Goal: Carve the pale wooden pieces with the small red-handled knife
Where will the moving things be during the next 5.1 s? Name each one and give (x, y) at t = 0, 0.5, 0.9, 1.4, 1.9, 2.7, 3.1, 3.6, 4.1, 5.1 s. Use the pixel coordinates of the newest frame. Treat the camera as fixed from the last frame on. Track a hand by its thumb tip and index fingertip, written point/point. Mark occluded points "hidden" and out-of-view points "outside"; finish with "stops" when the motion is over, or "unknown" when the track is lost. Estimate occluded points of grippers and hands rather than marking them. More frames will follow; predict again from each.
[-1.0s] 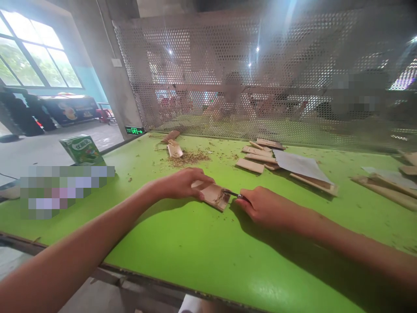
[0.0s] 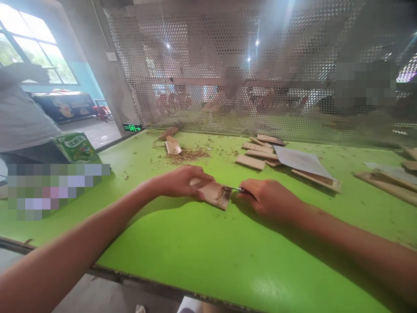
right hand: (239, 196)/(246, 199) (236, 197)/(245, 203) (236, 199)/(244, 206) (236, 200)/(247, 210) (235, 193)/(245, 203) (232, 196)/(241, 203) (232, 199)/(241, 210) (233, 202)/(243, 210) (236, 197)/(246, 205) (233, 199)/(242, 211)

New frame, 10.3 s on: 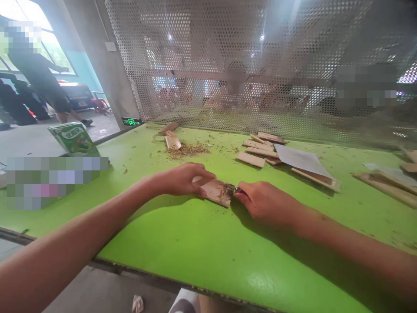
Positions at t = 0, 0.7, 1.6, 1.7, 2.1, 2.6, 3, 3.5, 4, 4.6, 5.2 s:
right hand: (236, 194)/(243, 202) (235, 196)/(244, 208) (237, 195)/(245, 203) (238, 195)/(244, 202) (234, 195)/(241, 204) (233, 197)/(240, 211) (232, 200)/(241, 212) (238, 194)/(240, 198) (237, 191)/(235, 192) (237, 189)/(235, 187) (235, 191)/(238, 198)

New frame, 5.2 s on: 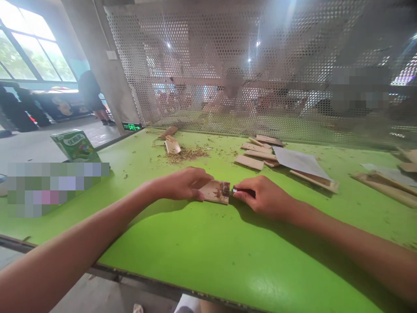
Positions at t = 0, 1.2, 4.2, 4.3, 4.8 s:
small red-handled knife: (235, 190) (234, 188) (232, 184) (232, 183) (243, 171)
right hand: (235, 194)/(238, 201) (233, 192)/(238, 200) (235, 189)/(233, 184) (235, 188)/(234, 183) (243, 177)/(243, 174)

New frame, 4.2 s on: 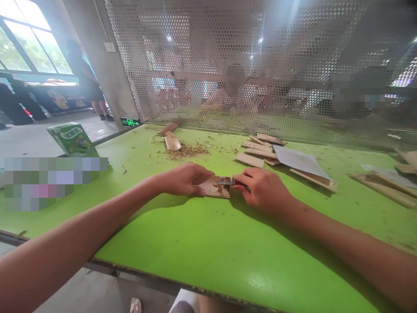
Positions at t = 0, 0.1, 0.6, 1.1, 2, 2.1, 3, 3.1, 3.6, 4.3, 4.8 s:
small red-handled knife: (233, 182) (232, 181) (244, 169) (234, 183) (232, 187) (232, 186) (236, 185) (235, 184) (235, 186) (234, 192) (232, 185)
right hand: (235, 186)/(233, 182) (235, 186)/(234, 181) (243, 175)/(244, 171) (237, 188)/(233, 189) (234, 191)/(240, 201) (233, 191)/(240, 202) (238, 189)/(241, 192) (237, 190)/(241, 192) (232, 193)/(240, 199) (233, 200)/(239, 207) (236, 190)/(237, 193)

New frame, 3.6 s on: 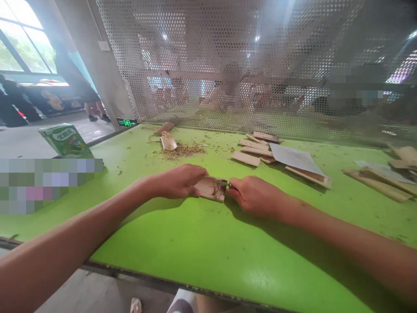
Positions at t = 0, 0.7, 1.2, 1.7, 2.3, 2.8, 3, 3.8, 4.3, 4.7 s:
left hand: (200, 192)/(205, 183) (197, 189)/(203, 183) (199, 185)/(208, 183) (197, 185)/(209, 180) (200, 182)/(211, 178) (197, 185)/(212, 179) (198, 189)/(212, 180) (200, 186)/(210, 177) (209, 188)/(208, 185) (196, 193)/(202, 180)

